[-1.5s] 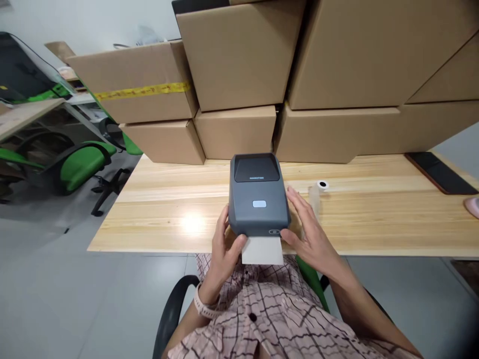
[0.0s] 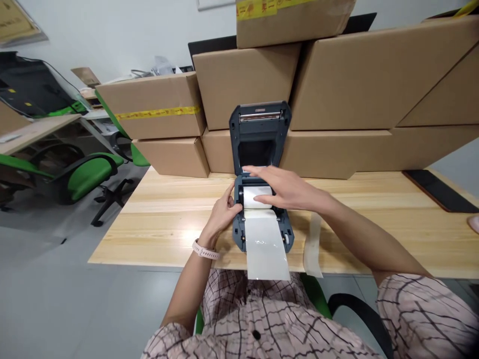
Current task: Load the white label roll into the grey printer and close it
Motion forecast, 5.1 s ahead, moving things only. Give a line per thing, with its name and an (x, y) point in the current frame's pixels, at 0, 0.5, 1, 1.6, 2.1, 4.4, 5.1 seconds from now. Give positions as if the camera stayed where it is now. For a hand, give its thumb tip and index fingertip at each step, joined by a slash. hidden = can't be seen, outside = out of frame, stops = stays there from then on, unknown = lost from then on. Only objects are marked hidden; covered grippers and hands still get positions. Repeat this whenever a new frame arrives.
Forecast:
grey label printer with hinged lid: (260, 177) (261, 173) (259, 177) (259, 177) (259, 176) (259, 178) (260, 209)
large wide white label roll: (257, 196) (260, 196) (305, 174) (295, 181) stops
small narrow white label roll: (322, 204) (322, 204) (322, 204) (322, 204) (293, 202) (258, 205) (258, 205)
left hand: (241, 206)/(236, 182) (239, 207)/(237, 183) (239, 207)/(237, 183) (240, 207)/(238, 183) (240, 207)/(238, 183) (243, 207)/(233, 190) (251, 218)/(231, 193)
right hand: (256, 194)/(243, 167) (263, 207)/(240, 174) (304, 178)/(298, 146) (321, 183)/(312, 166) (297, 214)/(279, 196) (288, 107)/(280, 99) (282, 230)/(265, 212)

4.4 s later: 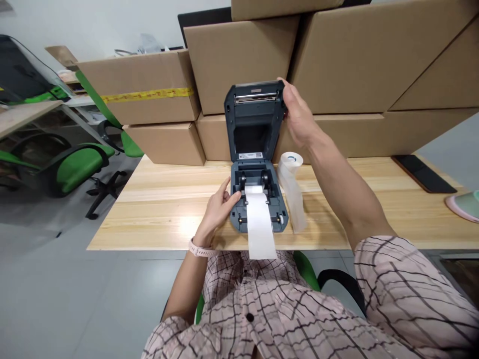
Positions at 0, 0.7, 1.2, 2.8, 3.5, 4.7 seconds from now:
grey label printer with hinged lid: (255, 163) (257, 192) (258, 192) (255, 164) stops
small narrow white label roll: (254, 190) (254, 190) (254, 190) (254, 190) (254, 192) (328, 184)
left hand: (240, 192)/(229, 176) (247, 200)/(228, 178) (233, 225)/(235, 233) (250, 187)/(235, 162) (239, 192)/(233, 160) (241, 191)/(234, 162)
right hand: (284, 87)/(276, 80) (277, 211)/(261, 194) (278, 209)/(263, 199) unknown

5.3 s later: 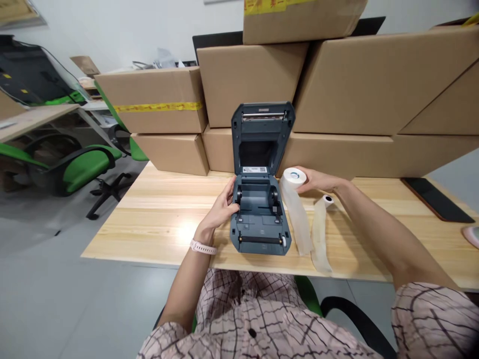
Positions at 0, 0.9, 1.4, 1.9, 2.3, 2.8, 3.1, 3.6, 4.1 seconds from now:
grey label printer with hinged lid: (259, 177) (258, 176) (258, 177) (258, 176) (259, 177) (258, 177) (259, 177) (259, 211) (258, 210)
large wide white label roll: (293, 182) (258, 199) stops
left hand: (242, 206)/(236, 174) (241, 208)/(238, 175) (243, 207)/(240, 176) (243, 206)/(241, 178) (245, 205)/(241, 178) (245, 205)/(241, 179) (239, 196)/(239, 178) (220, 202)/(220, 184) (244, 225)/(226, 199)
right hand: (293, 192)/(285, 173) (254, 213)/(250, 194) (251, 221)/(241, 206) (246, 262)/(240, 232) (247, 263)/(239, 233) (275, 281)/(253, 246) (298, 107)/(286, 95) (291, 232)/(267, 214) (276, 247)/(263, 225)

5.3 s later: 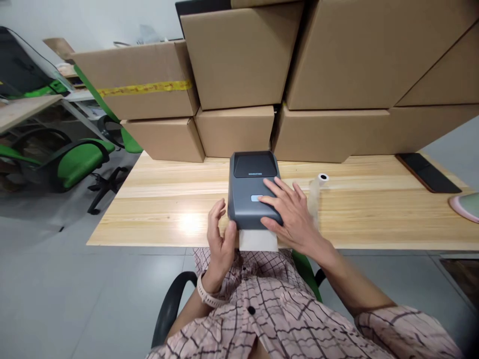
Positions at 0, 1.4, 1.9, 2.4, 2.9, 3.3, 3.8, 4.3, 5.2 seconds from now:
grey label printer with hinged lid: (255, 190) (255, 163) (256, 160) (255, 162) (255, 161) stops
large wide white label roll: (253, 181) (253, 181) (255, 183) (306, 163) (298, 167) stops
small narrow white label roll: (322, 179) (322, 179) (322, 179) (322, 179) (322, 179) (297, 183) (249, 190) stops
left hand: (229, 223)/(224, 207) (235, 189)/(232, 164) (235, 190)/(236, 167) (235, 191)/(235, 166) (236, 190)/(237, 166) (237, 191)/(237, 166) (236, 190)/(235, 166) (241, 188)/(235, 167) (240, 177)/(235, 166)
right hand: (261, 221)/(260, 201) (255, 146)/(253, 112) (256, 193)/(231, 162) (306, 170)/(296, 137) (327, 179)/(319, 159) (295, 194)/(277, 179) (248, 198)/(237, 186) (257, 221)/(245, 216) (293, 117)/(287, 98)

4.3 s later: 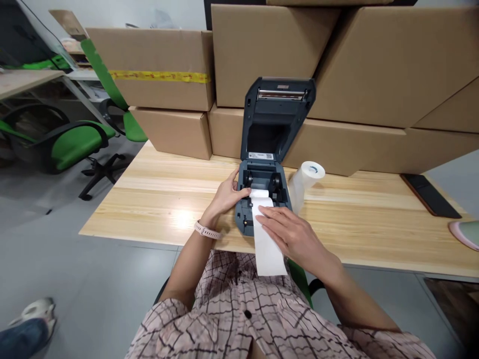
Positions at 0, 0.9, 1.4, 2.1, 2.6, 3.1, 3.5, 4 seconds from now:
grey label printer with hinged lid: (267, 163) (267, 161) (269, 193) (266, 198) (265, 197) (267, 196) (273, 190) (269, 167)
left hand: (250, 191)/(245, 168) (250, 179)/(245, 167) (232, 178)/(232, 159) (237, 218)/(232, 210) (263, 254)/(247, 268) (241, 226)/(232, 200) (237, 202)/(241, 190) (255, 190)/(244, 163)
right hand: (266, 227)/(254, 221) (320, 124)/(315, 103) (308, 200)/(285, 174) (285, 216)/(273, 203) (284, 217)/(270, 206) (271, 231)/(268, 205) (297, 216)/(315, 175) (294, 118)/(329, 68)

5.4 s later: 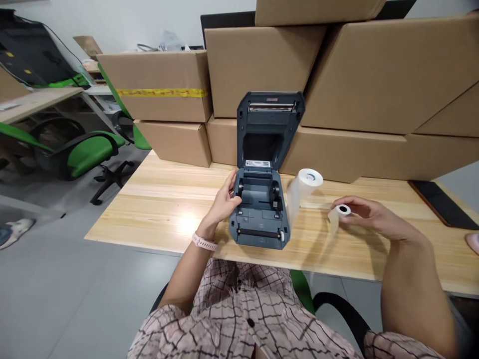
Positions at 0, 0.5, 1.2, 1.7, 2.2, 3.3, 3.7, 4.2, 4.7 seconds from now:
large wide white label roll: (307, 183) (307, 185) (259, 193) stops
left hand: (241, 200)/(238, 168) (241, 201)/(237, 169) (241, 199)/(233, 170) (241, 200)/(234, 169) (242, 199)/(236, 170) (242, 198)/(240, 173) (243, 198)/(240, 173) (245, 195)/(241, 174) (238, 186)/(240, 175)
right hand: (339, 217)/(333, 209) (309, 194)/(305, 170) (256, 207)/(249, 187) (249, 207)/(248, 191) (257, 259)/(247, 225) (262, 259)/(242, 232) (263, 260)/(244, 237) (257, 270)/(244, 237) (271, 286)/(248, 233)

